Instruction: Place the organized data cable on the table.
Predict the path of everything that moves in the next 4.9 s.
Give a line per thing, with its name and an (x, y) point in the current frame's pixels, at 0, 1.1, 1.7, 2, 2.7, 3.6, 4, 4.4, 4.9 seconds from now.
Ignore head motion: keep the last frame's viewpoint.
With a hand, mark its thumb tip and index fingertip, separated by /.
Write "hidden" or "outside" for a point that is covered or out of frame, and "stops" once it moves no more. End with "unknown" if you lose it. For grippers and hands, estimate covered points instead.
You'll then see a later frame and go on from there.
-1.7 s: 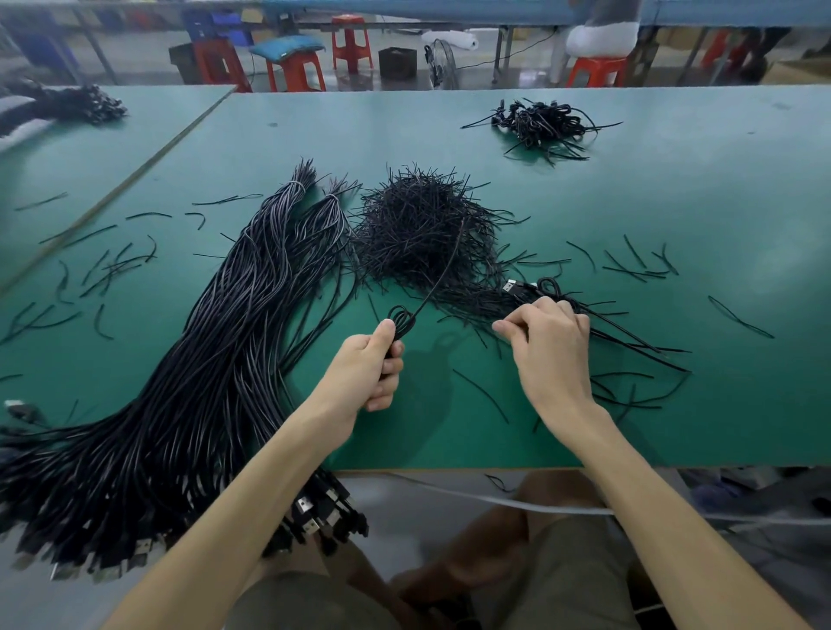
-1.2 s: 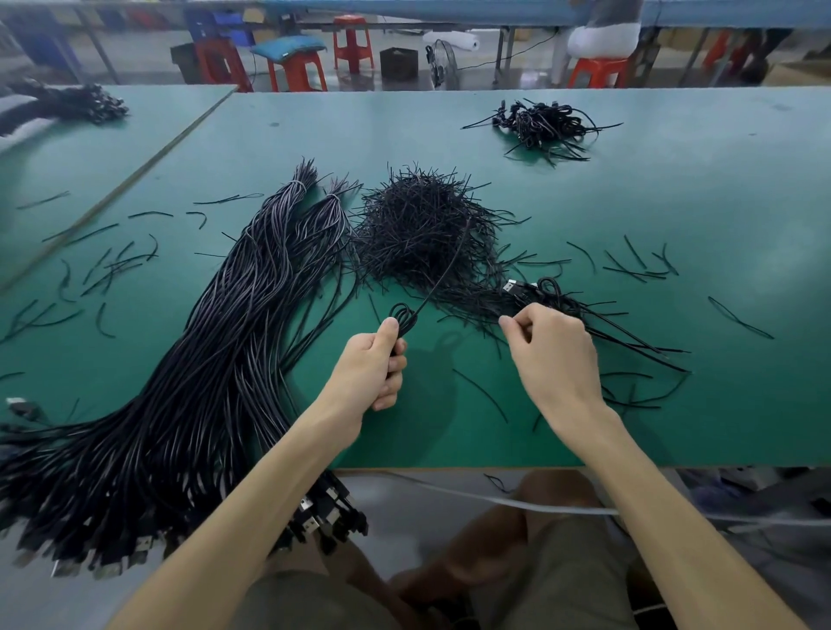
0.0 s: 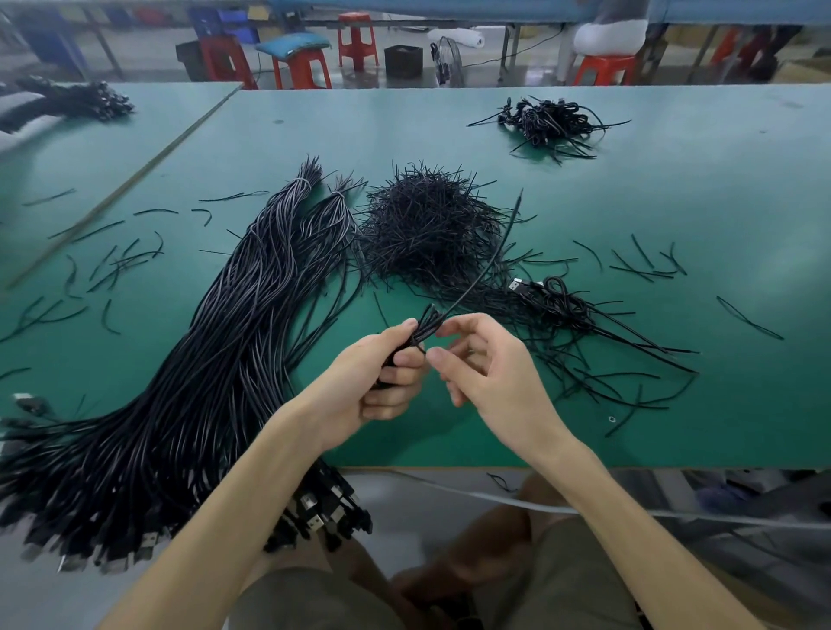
black USB data cable: (418, 333) (399, 342) (391, 340) (395, 347) (412, 343) (417, 359) (414, 362) (405, 358) (401, 346)
black twist tie: (422, 348) (405, 357) (404, 352) (404, 355) (417, 356) (413, 371) (414, 366) (407, 365) (408, 349)
left hand: (418, 320)/(398, 362) (398, 340)/(372, 377) (396, 342)/(366, 376) (397, 344)/(371, 385) (408, 331)/(391, 378) (409, 344)/(387, 388) (409, 337)/(420, 375) (415, 378)/(417, 361) (407, 360)/(408, 334)
right hand: (430, 352)/(439, 335) (411, 364)/(432, 385) (412, 360)/(413, 357) (412, 359)/(423, 369) (424, 356)/(431, 371) (404, 379)/(412, 379) (415, 368)/(420, 384) (411, 367)/(413, 382) (413, 349)/(421, 373)

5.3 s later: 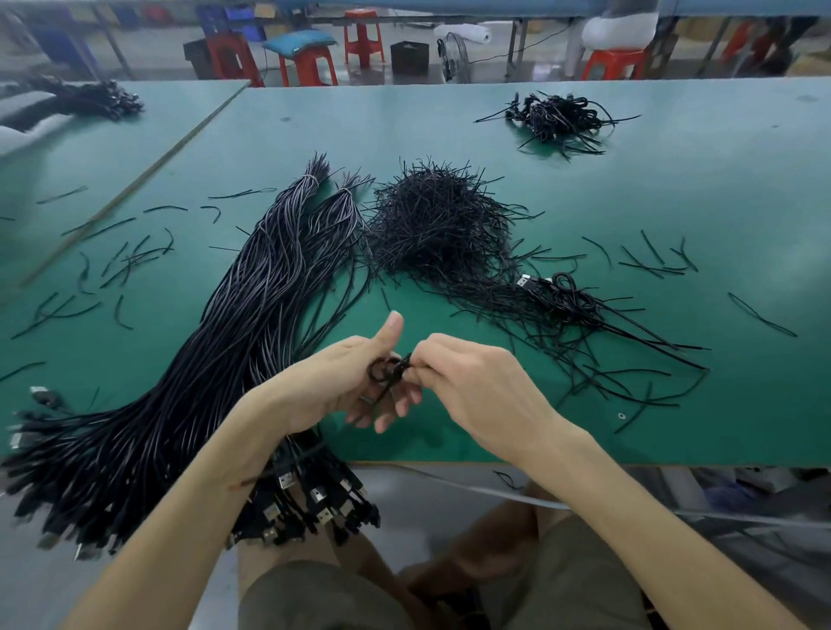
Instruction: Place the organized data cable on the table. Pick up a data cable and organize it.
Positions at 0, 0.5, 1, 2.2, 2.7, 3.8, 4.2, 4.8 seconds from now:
black USB data cable: (390, 372) (409, 365) (422, 337) (415, 366) (429, 347) (570, 276) (558, 289) hidden
black USB data cable: hidden hidden hidden hidden hidden hidden (326, 322) (398, 362)
black twist tie: (405, 365) (419, 363) (431, 343) (429, 350) (432, 357) hidden hidden hidden
left hand: (409, 317)/(413, 400) (420, 353)/(413, 383) (418, 328)/(407, 335) (434, 326)/(427, 379) (426, 334)/(416, 342) (331, 314)/(306, 313) (317, 310)/(308, 318) (403, 368)/(383, 400)
right hand: (413, 365)/(426, 377) (418, 370)/(441, 385) (429, 347)/(433, 370) (434, 349)/(454, 374) (424, 355)/(423, 373) (564, 275)/(571, 268) (551, 295)/(565, 274) (435, 363)/(392, 349)

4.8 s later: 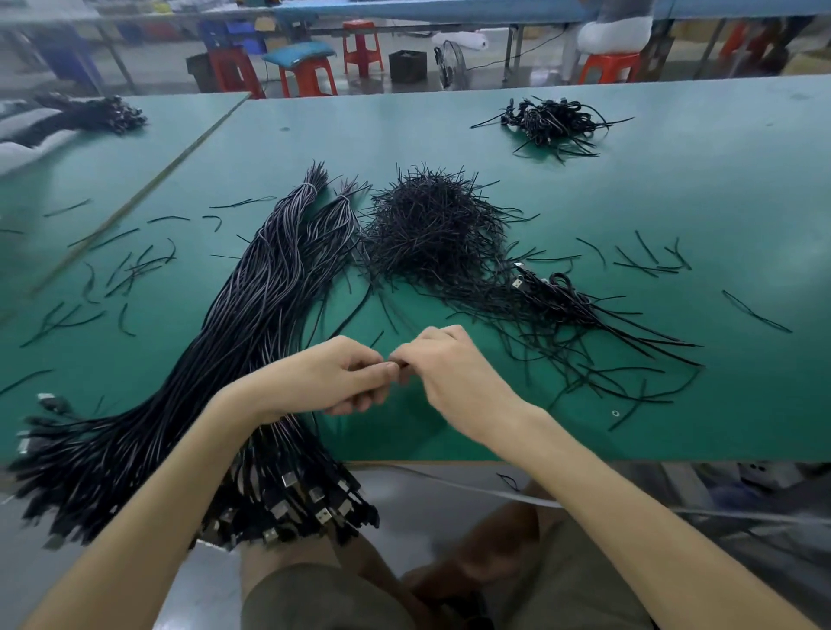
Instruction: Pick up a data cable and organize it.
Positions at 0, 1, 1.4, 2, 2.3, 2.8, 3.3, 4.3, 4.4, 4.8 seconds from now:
black USB data cable: (393, 364) (377, 369) (341, 358) (376, 338) (397, 289) (399, 368) (399, 388) (394, 339) (406, 364) (397, 347)
left hand: (398, 369)/(379, 401) (376, 392)/(356, 416) (332, 400)/(332, 429) (383, 376)/(372, 399) (355, 342)/(352, 373) (336, 277)/(347, 289) (349, 263)/(355, 293) (379, 275)/(447, 283) (361, 257)/(384, 299) (416, 341)/(437, 342)
right hand: (430, 364)/(388, 351) (399, 351)/(402, 361) (369, 333)/(377, 347) (405, 311)/(405, 333) (451, 282)/(448, 309) (424, 396)/(430, 411) (422, 397)/(450, 449) (406, 351)/(417, 416) (417, 347)/(440, 406) (427, 318)/(439, 372)

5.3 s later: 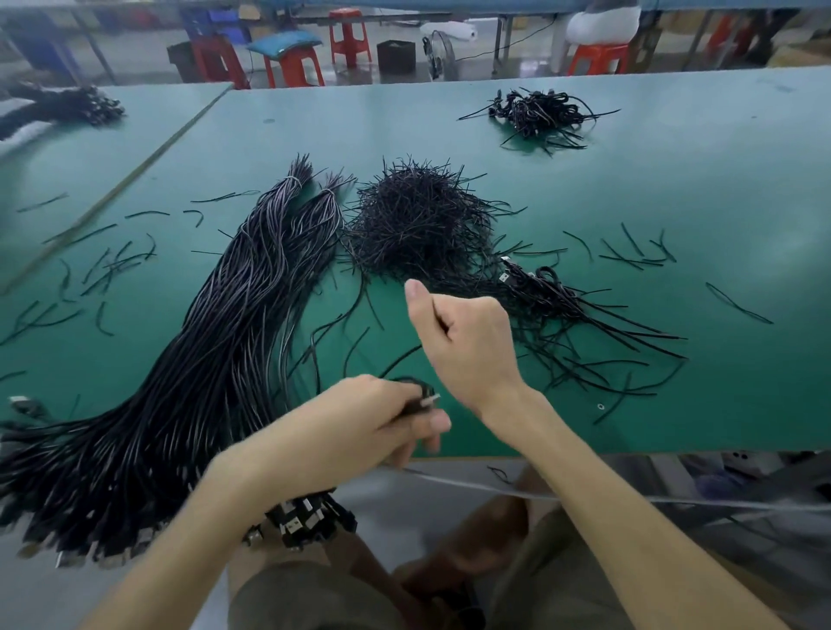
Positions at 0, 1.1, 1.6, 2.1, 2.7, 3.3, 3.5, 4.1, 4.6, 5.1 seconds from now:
black USB data cable: (410, 390) (368, 337) (369, 329) (380, 326) (397, 336) (397, 371) (398, 364) (329, 289) (341, 291) (340, 293)
black twist tie: hidden hidden hidden hidden hidden hidden hidden hidden (424, 239) (442, 263)
left hand: (455, 412)/(427, 446) (379, 299)/(403, 341) (391, 353)/(410, 355) (395, 341)/(413, 349) (414, 357)/(427, 352) (404, 374)/(395, 373) (409, 351)/(399, 390) (323, 292)/(333, 326) (333, 292)/(342, 324) (334, 294)/(343, 326)
right hand: (413, 282)/(458, 336) (372, 377)/(369, 340) (375, 371)/(366, 329) (395, 368)/(385, 321) (416, 368)/(403, 323) (434, 372)/(415, 372) (437, 364)/(411, 365) (420, 238)/(440, 209) (427, 236)/(433, 244) (445, 262)/(445, 264)

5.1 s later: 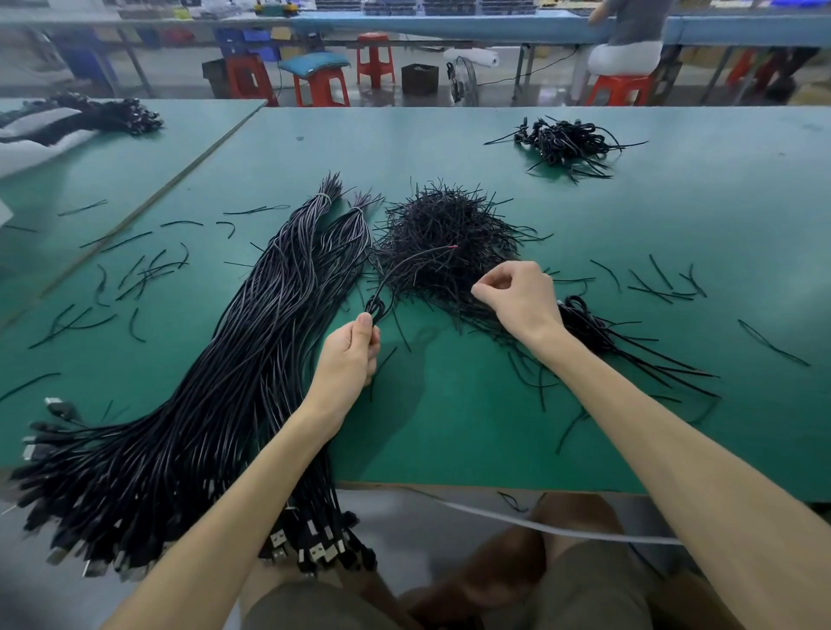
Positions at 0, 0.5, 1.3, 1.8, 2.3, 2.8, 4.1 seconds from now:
black USB data cable: (373, 313) (406, 328) (415, 348) (425, 359) (429, 359) (419, 352) (428, 361)
black twist tie: (474, 288) (429, 336) (419, 365) (426, 374) (421, 371) (417, 365) (436, 363)
left hand: (366, 314)/(373, 347) (397, 321)/(395, 358) (407, 335)/(400, 379) (405, 356)/(436, 385) (408, 356)/(409, 394) (403, 353)/(401, 387) (432, 356)/(432, 390)
right hand: (476, 287)/(476, 289) (427, 339)/(448, 331) (421, 373)/(447, 364) (419, 387)/(406, 355) (418, 375)/(424, 376) (419, 369)/(430, 383) (439, 369)/(458, 383)

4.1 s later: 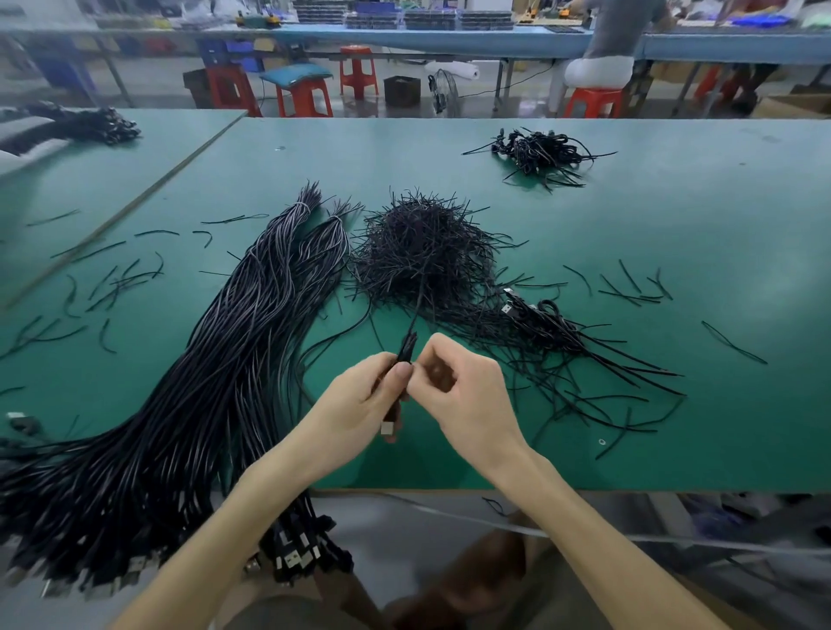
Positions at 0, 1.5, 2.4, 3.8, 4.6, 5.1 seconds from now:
black USB data cable: (401, 366) (366, 398) (384, 369) (380, 388) (375, 395) (425, 328)
black twist tie: (409, 368) (385, 388) (403, 380) (389, 396) (395, 391) hidden
left hand: (405, 362)/(406, 395) (394, 358)/(386, 392) (362, 366)/(379, 366) (367, 382)/(374, 390) (375, 392)/(390, 377) (428, 348)/(431, 329)
right hand: (412, 374)/(431, 387) (391, 390)/(408, 403) (411, 377)/(419, 395) (396, 399)/(402, 421) (405, 401)/(403, 414) (423, 330)/(425, 334)

